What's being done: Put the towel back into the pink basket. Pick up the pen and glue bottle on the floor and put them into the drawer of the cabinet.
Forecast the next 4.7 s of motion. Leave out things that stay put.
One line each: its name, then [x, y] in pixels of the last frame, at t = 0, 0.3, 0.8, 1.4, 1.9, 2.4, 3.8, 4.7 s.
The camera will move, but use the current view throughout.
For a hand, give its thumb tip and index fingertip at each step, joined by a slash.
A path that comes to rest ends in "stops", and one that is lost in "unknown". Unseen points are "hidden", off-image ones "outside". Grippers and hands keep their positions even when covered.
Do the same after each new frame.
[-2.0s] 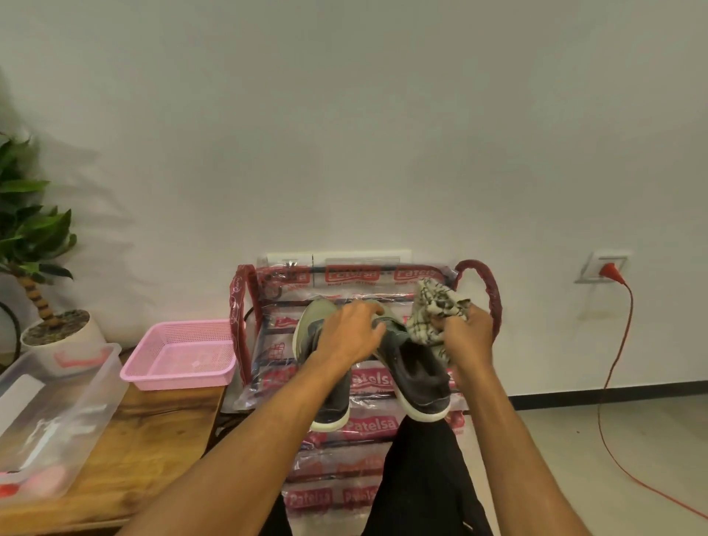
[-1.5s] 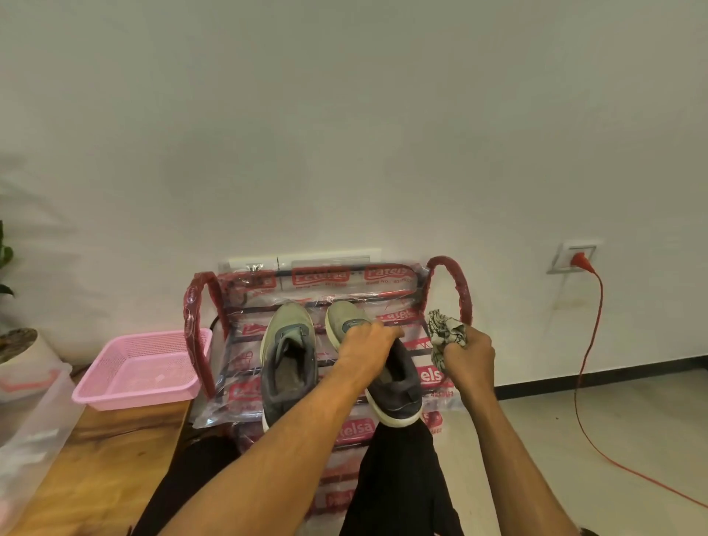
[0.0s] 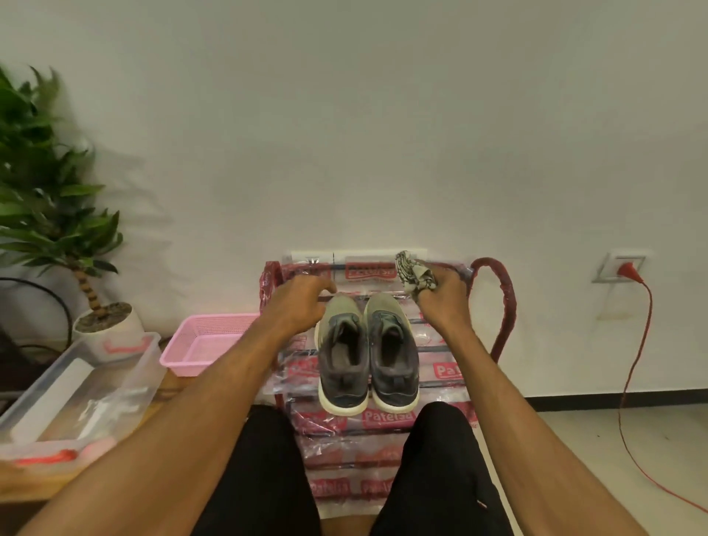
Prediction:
checkered towel: [414, 273] [320, 265] [193, 303] [210, 323] [221, 341] [212, 340] [249, 346] hidden
left hand: [322, 303]/[337, 286] [265, 309]/[273, 296] [184, 346]/[199, 328] [189, 361]/[203, 341] [194, 371]/[203, 351] [194, 373]/[202, 348] [447, 327]/[461, 309] outside/[620, 532]
right hand: [420, 287]/[407, 269] [338, 285]/[324, 252] [227, 320]/[197, 297] [222, 331]/[219, 322] [222, 355]/[232, 350] [222, 352]/[226, 340] [468, 325]/[460, 318] outside

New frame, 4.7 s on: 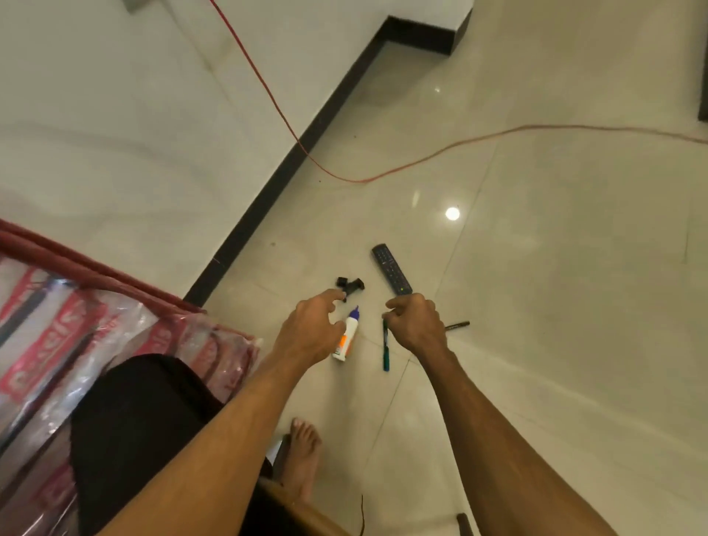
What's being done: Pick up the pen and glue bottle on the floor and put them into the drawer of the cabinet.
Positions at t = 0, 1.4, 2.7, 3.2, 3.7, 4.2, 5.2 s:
green and black marker: [386, 347] [383, 336] [351, 325] [355, 332] [344, 319] [339, 311] [349, 321]
white marker with blue cap: hidden [410, 320] [410, 320] [412, 327] [372, 310] [345, 306] [356, 316]
black pen: [454, 326] [454, 326] [454, 326] [454, 326] [454, 326] [454, 326] [421, 334]
left hand: [340, 321]/[342, 292] [353, 335]/[350, 321] [355, 324]/[356, 314] [360, 326]/[358, 316] [351, 316]/[349, 308] [351, 314]/[347, 305] [359, 323]/[355, 314]
right hand: [388, 313]/[387, 303] [387, 350]/[388, 345] [401, 338]/[402, 333] [414, 343]/[420, 339] [373, 329]/[373, 321] [350, 328]/[348, 322] [428, 344]/[430, 340]

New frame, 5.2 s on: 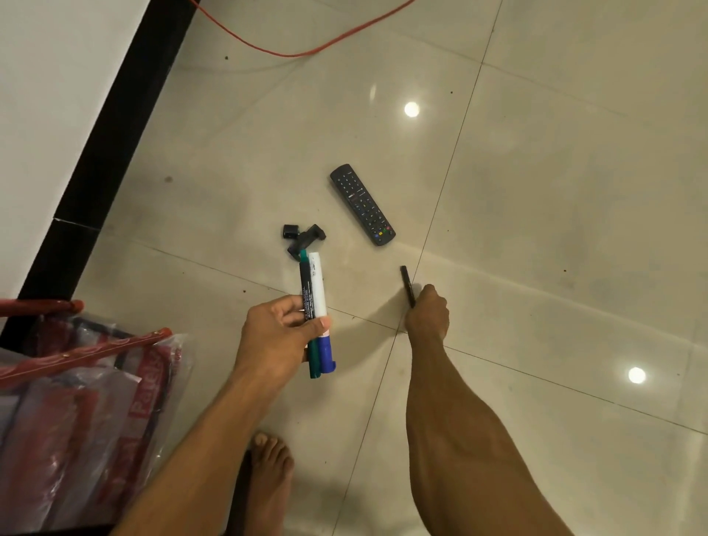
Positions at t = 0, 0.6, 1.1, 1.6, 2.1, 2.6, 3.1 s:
green and black marker: [309, 314] [257, 300] [65, 330] hidden hidden hidden outside
white marker with blue cap: [321, 313] [268, 298] [78, 326] hidden hidden hidden hidden
black pen: [410, 293] [315, 284] outside hidden hidden hidden hidden
left hand: [327, 320]/[318, 302] [282, 303]/[270, 293] [114, 325]/[89, 296] unknown
right hand: [423, 309]/[424, 301] [316, 293]/[316, 293] [129, 351]/[99, 314] unknown

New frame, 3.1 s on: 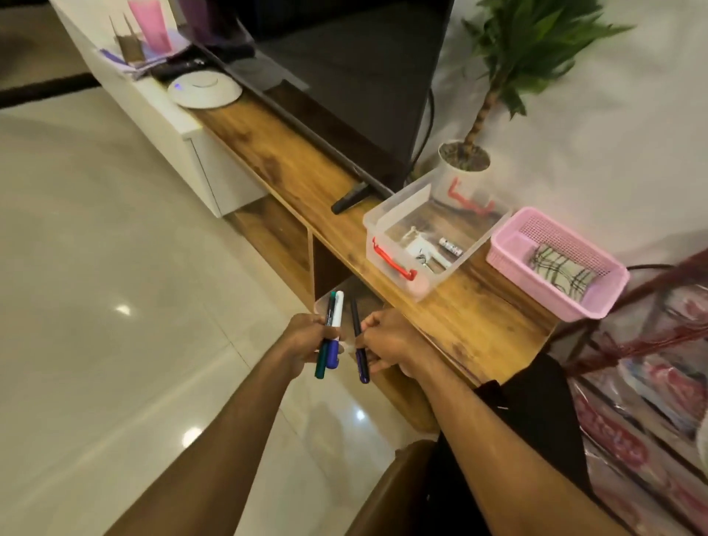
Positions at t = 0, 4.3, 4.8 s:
right hand: [356, 340]/[357, 332] [595, 307]/[580, 294] outside

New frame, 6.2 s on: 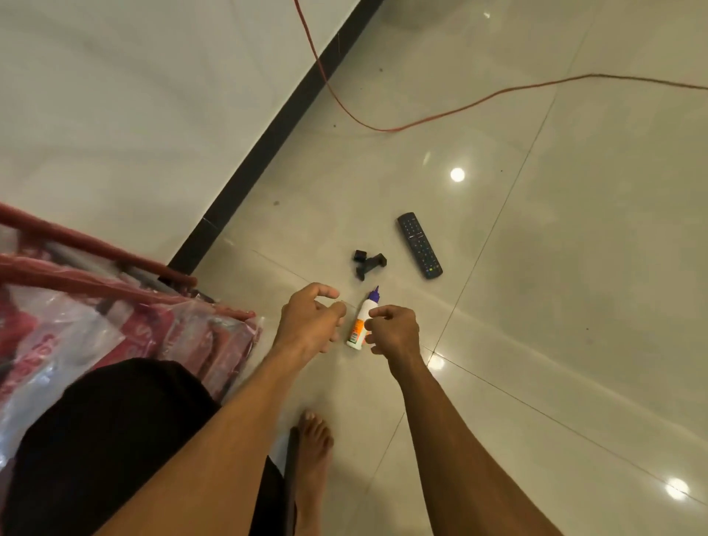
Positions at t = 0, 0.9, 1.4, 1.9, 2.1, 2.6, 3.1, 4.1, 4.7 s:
white glue bottle with blue nozzle: [363, 319] [364, 316] [332, 289] [314, 287] [318, 287] [316, 282] [295, 293] outside hidden
black phone clamp: [370, 264] [370, 264] [370, 264] [370, 264] [365, 263] [368, 287] [354, 280] [196, 320] hidden
left hand: [339, 306]/[341, 292] [337, 294]/[338, 284] [330, 272]/[318, 272] [325, 269]/[313, 275] [328, 270]/[315, 274] [329, 265]/[317, 271] [313, 273]/[294, 282] outside unknown
right hand: [367, 324]/[366, 315] [357, 319]/[375, 316] [331, 296]/[339, 285] [373, 275]/[368, 261] [376, 271]/[366, 253] [377, 292]/[372, 282] [360, 290]/[352, 275] [168, 358]/[181, 303] unknown

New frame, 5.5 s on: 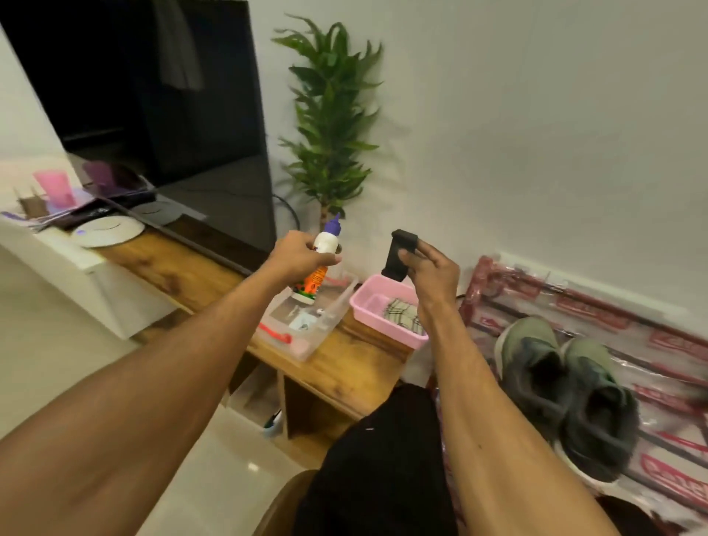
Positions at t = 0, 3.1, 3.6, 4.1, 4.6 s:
white glue bottle with blue nozzle: [319, 262] hidden hidden [252, 385] [251, 386]
black phone clamp: [399, 254] hidden [259, 391] [259, 397] [260, 403]

